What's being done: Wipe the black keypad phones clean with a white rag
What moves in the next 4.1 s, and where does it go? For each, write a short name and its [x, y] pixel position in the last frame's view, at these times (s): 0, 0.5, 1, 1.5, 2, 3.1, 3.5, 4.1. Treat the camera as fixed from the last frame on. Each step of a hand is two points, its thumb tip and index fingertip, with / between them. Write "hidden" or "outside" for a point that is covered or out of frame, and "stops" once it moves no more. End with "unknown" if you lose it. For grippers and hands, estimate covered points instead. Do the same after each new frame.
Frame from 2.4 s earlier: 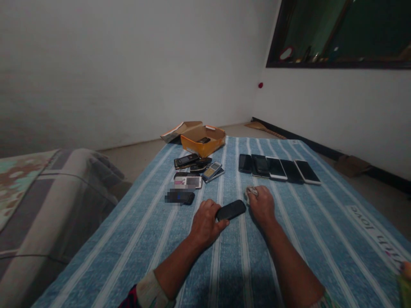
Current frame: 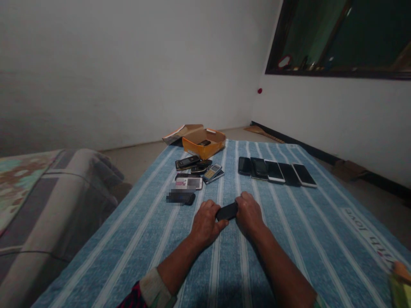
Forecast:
small white rag: [237, 200] [235, 201] [232, 201] [239, 199] [239, 201] [241, 210] [240, 208] [244, 199]
right hand: [241, 205]/[236, 207] [238, 203]/[233, 206] [236, 203]/[232, 206] [242, 200]/[236, 202] [241, 201]/[237, 203] [245, 214]/[238, 212] [243, 208]/[237, 210] [246, 200]/[241, 192]

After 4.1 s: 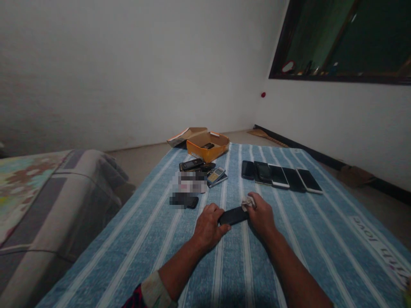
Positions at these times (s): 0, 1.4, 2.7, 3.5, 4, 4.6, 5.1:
small white rag: [248, 204] [243, 212] [240, 203] hidden hidden hidden [246, 206]
right hand: [250, 205]/[245, 196] [243, 214]/[237, 211] [243, 202]/[238, 204] [238, 213]/[234, 219] [241, 211]/[236, 215] [243, 210]/[238, 214] [251, 208]/[245, 210]

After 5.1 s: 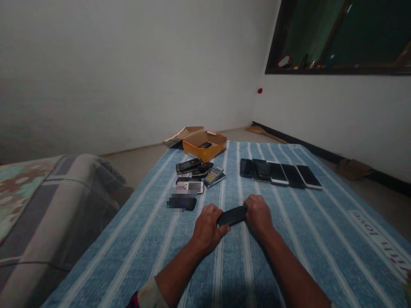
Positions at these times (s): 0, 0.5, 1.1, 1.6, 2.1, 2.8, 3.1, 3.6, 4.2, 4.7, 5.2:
small white rag: [245, 205] [239, 210] [231, 217] [233, 216] [235, 214] [239, 212] [238, 206] [242, 204] [250, 200] [237, 209] [237, 209]
right hand: [251, 208]/[244, 210] [238, 216]/[231, 219] [235, 214]/[232, 221] [237, 213]/[232, 220] [238, 215]/[232, 219] [242, 212]/[236, 216] [244, 206]/[237, 208] [246, 205]/[239, 206] [250, 200]/[245, 197] [241, 209]/[236, 213] [242, 210]/[238, 215]

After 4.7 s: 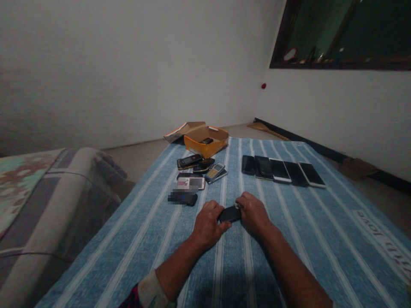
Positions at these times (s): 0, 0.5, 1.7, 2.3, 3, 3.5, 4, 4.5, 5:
black keypad phone: [231, 214] [231, 214] [231, 214] [231, 215] [233, 223] [234, 226] [231, 227] [230, 227] [233, 225]
small white rag: [238, 205] [238, 206] [245, 202] [248, 205] [259, 223] [253, 226] [244, 225] [238, 225] hidden
left hand: [228, 225]/[225, 216] [228, 225]/[225, 218] [223, 223]/[224, 216] [223, 225]/[223, 218] [226, 233]/[224, 224] [227, 239]/[226, 227] [226, 240]/[229, 223] [228, 239]/[228, 214] [227, 238]/[227, 209]
right hand: [242, 206]/[236, 210] [243, 207]/[239, 211] [249, 205]/[240, 200] [249, 205]/[246, 202] [260, 210]/[257, 211] [251, 218]/[250, 212] [242, 231]/[242, 222] [243, 230]/[236, 230] [228, 232]/[223, 233]

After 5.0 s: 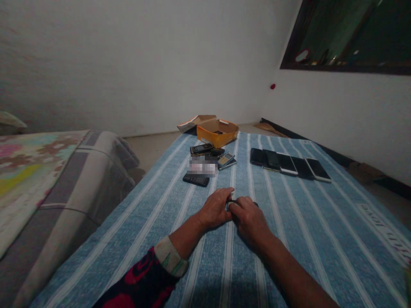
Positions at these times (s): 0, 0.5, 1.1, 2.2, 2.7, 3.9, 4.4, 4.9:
small white rag: hidden hidden [246, 198] [247, 200] [247, 199] [247, 200] [247, 199] [240, 206]
left hand: [235, 215]/[235, 191] [233, 214]/[235, 191] [235, 218]/[236, 191] [230, 205]/[231, 200] [230, 201]/[231, 203] [230, 203]/[230, 203] [232, 210]/[232, 204] [233, 218]/[233, 203]
right hand: [236, 209]/[231, 210] [233, 205]/[230, 207] [253, 199]/[244, 196] [253, 201]/[246, 196] [253, 201]/[246, 196] [253, 201]/[246, 195] [253, 201]/[246, 195] [244, 207]/[238, 205]

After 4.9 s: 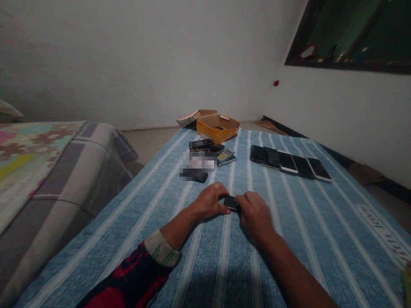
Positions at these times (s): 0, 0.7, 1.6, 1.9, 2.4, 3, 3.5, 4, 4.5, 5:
black keypad phone: [234, 204] [240, 201] [241, 200] [240, 201] [241, 199] [244, 200] stops
small white rag: [238, 204] [256, 194] [248, 193] [245, 193] [247, 195] [252, 195] [257, 193] [257, 192] [253, 194] [258, 206]
left hand: [230, 215]/[230, 200] [228, 209]/[231, 197] [236, 209]/[236, 194] [235, 210]/[237, 192] [240, 211]/[241, 192] [253, 213]/[247, 194] [254, 207]/[249, 192] [252, 206]/[248, 192] [250, 208]/[253, 195] [251, 209]/[250, 195]
right hand: [241, 204]/[236, 202] [260, 196]/[254, 191] [252, 197]/[243, 193] [250, 198]/[241, 193] [251, 199]/[241, 192] [251, 198]/[246, 191] [257, 194]/[253, 189] [259, 196]/[254, 186] [255, 201]/[244, 195] [267, 208]/[256, 208]

